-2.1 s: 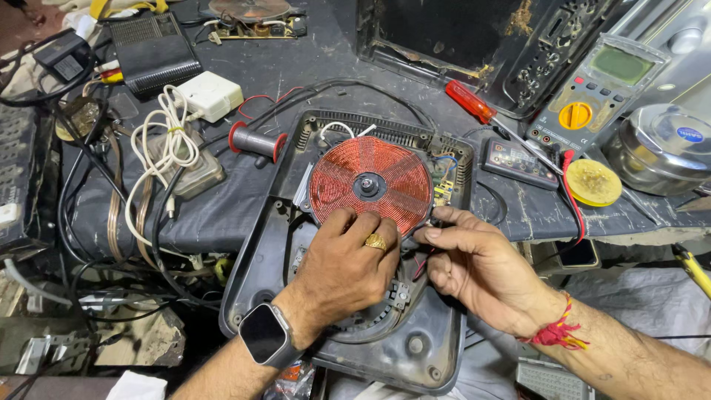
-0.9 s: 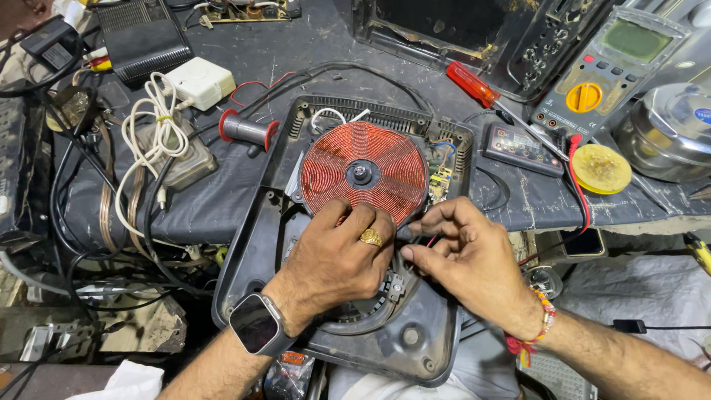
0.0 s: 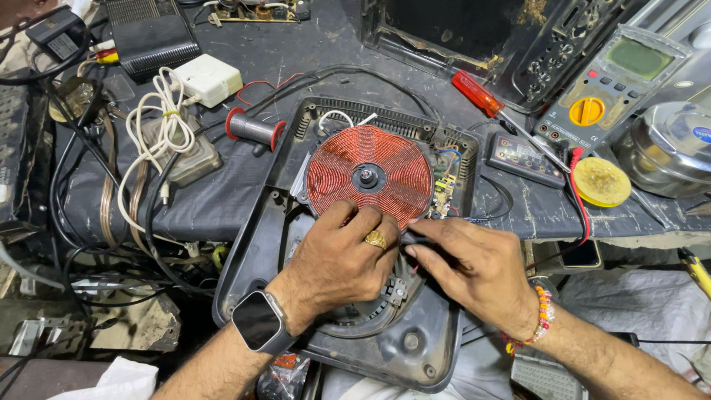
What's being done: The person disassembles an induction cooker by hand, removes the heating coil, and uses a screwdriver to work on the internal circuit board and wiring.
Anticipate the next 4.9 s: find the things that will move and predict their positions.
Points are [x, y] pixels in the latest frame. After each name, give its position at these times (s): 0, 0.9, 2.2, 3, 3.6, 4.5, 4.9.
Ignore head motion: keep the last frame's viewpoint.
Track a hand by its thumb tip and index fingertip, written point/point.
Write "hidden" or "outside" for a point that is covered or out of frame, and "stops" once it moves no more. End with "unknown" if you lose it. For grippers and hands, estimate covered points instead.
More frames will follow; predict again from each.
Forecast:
right hand: [414, 253]/[416, 228] [429, 251]/[406, 227] [430, 245]/[409, 229] [420, 230]/[406, 222] [432, 246]/[408, 233] [413, 252]/[419, 233] [411, 256]/[420, 228]

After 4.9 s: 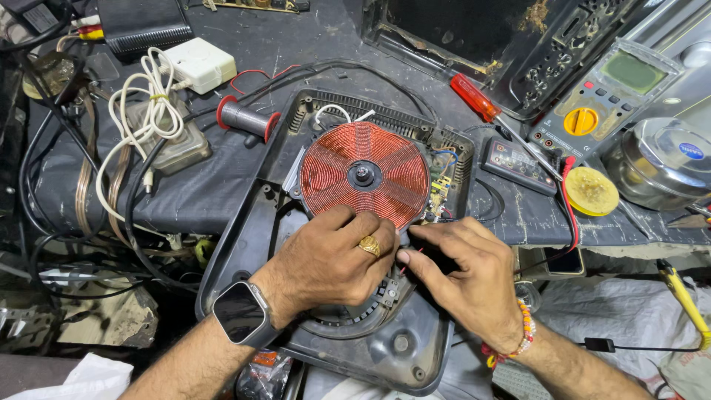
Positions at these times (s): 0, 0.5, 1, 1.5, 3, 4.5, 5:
open black induction cooker base with copper coil: [343, 233] [343, 233] [343, 233] [343, 233] [343, 233] [336, 240] [348, 216]
left hand: [381, 255]/[379, 245] [379, 255]/[377, 246] [378, 255]/[375, 247] [373, 256]/[370, 246] [357, 259]/[351, 252] [250, 172]/[224, 184] [249, 192]/[233, 190]
right hand: [406, 257]/[416, 229] [404, 259]/[419, 233] [404, 258]/[409, 241] [408, 269]/[397, 238] [392, 342]/[402, 230] [444, 304]/[444, 273] [458, 244]/[458, 221]

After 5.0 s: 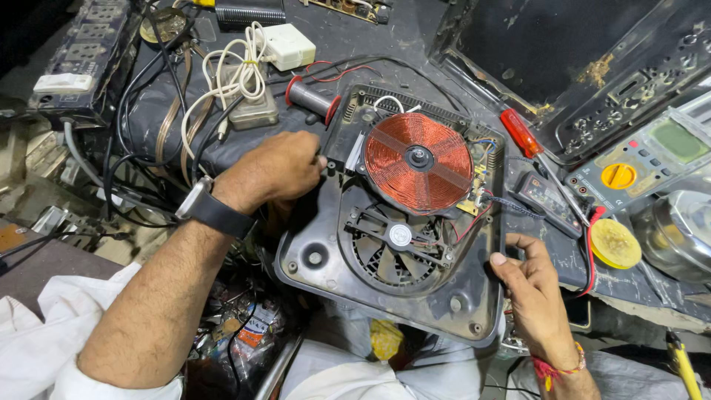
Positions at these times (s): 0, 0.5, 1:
open black induction cooker base with copper coil: [405, 209] [374, 224] [352, 224]
left hand: [324, 167]/[308, 163] [303, 152]/[320, 145] [316, 149]/[317, 141]
right hand: [498, 261]/[500, 242] [438, 334]/[445, 304] [397, 322]/[403, 297]

